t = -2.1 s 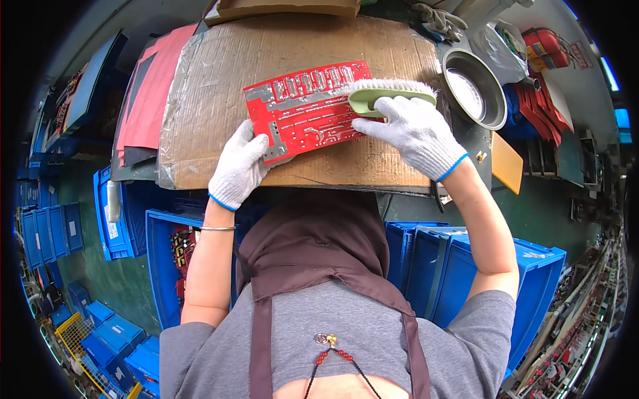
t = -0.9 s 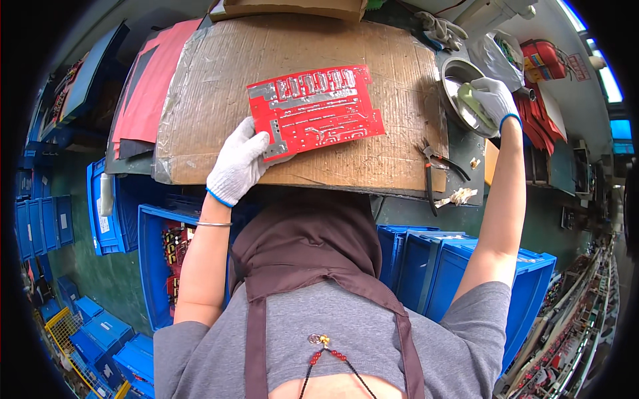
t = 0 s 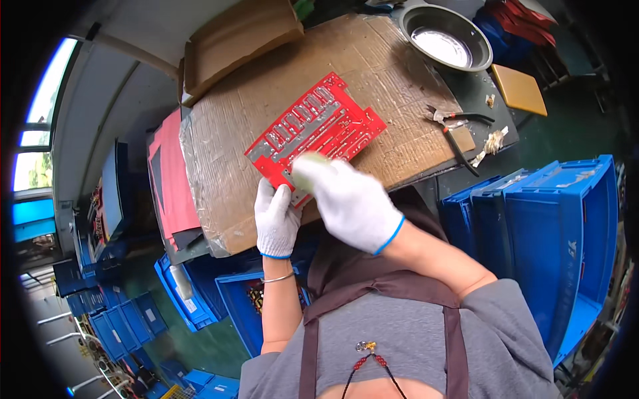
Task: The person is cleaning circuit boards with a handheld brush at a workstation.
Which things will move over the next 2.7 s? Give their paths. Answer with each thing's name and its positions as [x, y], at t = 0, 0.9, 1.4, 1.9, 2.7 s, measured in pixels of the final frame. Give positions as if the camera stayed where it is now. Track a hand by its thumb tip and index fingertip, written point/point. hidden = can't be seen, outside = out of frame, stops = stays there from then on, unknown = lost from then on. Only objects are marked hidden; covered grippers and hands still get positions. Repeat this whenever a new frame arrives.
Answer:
green brush with white bristles: [313, 174] [360, 106] [334, 164] [316, 185] [278, 169]
right hand: [326, 180]/[309, 161] [352, 113]/[343, 92] [347, 167]/[334, 144] [331, 188]/[316, 165] [291, 161]/[275, 145]

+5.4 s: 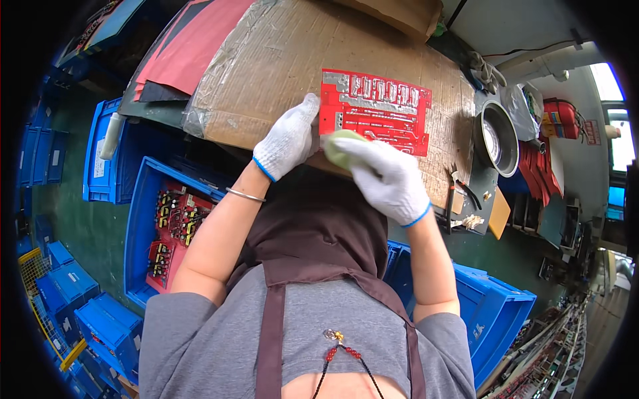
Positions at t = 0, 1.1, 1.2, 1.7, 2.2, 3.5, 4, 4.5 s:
green brush with white bristles: [349, 151] [399, 123] [314, 102] [336, 69] [346, 75] [377, 55] [381, 55] [398, 83]
left hand: [309, 97]/[339, 104] [330, 143]/[334, 108] [330, 146]/[329, 121] [331, 147]/[334, 114] [329, 145]/[327, 115] [335, 151]/[333, 114] [334, 150]/[337, 115] [329, 140]/[334, 112]
right hand: [355, 164]/[341, 143] [396, 123]/[393, 102] [319, 111]/[307, 90] [340, 74]/[332, 53] [349, 78]/[340, 58] [365, 75]/[379, 76] [366, 78]/[385, 81] [396, 87]/[388, 76]

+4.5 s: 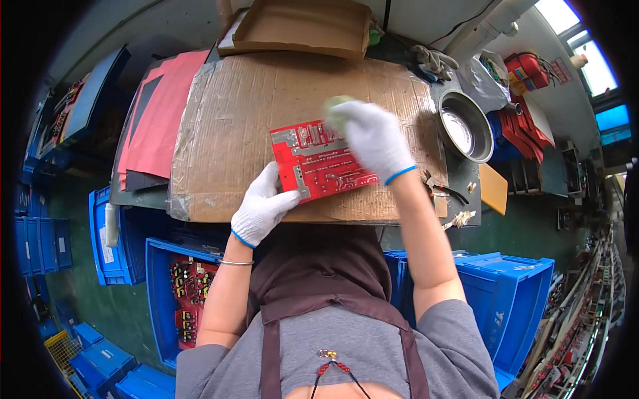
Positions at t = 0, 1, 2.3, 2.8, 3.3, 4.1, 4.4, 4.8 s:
red circuit board: [324, 160] [334, 155] [332, 153] [325, 143] [260, 196] [218, 343] [221, 333] [219, 331]
green brush with white bristles: [343, 116] [474, 122] [373, 141] [359, 174] [431, 112] [362, 119] [368, 118] [354, 119]
left hand: [296, 193]/[295, 162] [299, 188]/[298, 158] [301, 186]/[300, 157] [297, 161]/[310, 162] [228, 235]/[221, 218] [211, 365]/[211, 372] [212, 362]/[214, 354] [210, 342]/[209, 341]
right hand: [342, 120]/[332, 111] [473, 109]/[474, 102] [368, 126]/[365, 108] [358, 167]/[359, 144] [437, 103]/[444, 82] [362, 110]/[360, 106] [369, 111]/[368, 104] [356, 112]/[354, 107]

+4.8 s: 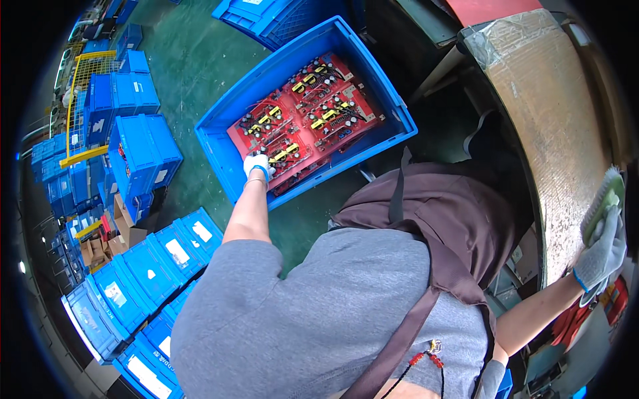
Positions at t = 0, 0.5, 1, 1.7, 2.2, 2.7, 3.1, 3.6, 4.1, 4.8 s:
green brush with white bristles: [602, 205] [621, 222] [603, 229] [587, 220] stops
pink foam sheet: [494, 9] [494, 9] [494, 9] outside outside outside [287, 109] [288, 118] [382, 128] [382, 128]
left hand: [261, 157]/[261, 155] [253, 161]/[250, 159] [273, 50]/[262, 47] outside outside outside [216, 157]/[211, 140] [246, 140]/[244, 142] outside [593, 121]/[611, 119]
right hand: [612, 211]/[610, 204] [615, 221]/[623, 214] [591, 220]/[599, 212] [557, 215]/[570, 213] [560, 202]/[559, 207] [559, 207]/[558, 211] [560, 213]/[565, 211] [562, 212]/[567, 211] [561, 352]/[568, 356] [477, 387]/[478, 388]

